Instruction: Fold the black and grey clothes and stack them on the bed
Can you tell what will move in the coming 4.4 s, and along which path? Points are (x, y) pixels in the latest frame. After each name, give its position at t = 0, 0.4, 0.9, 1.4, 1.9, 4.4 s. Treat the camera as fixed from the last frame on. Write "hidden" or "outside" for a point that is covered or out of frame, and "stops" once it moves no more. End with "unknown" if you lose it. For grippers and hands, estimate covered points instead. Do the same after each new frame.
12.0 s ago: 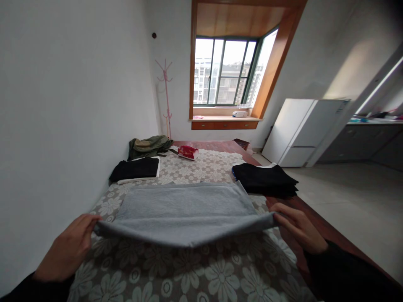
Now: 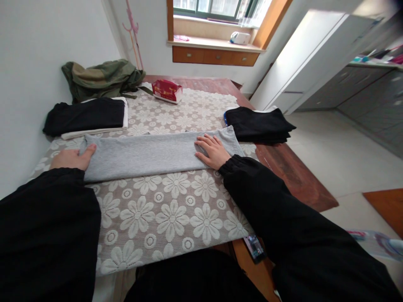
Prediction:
grey garment: (161, 154) (161, 154) (150, 156) (149, 161) (187, 155) (257, 117)

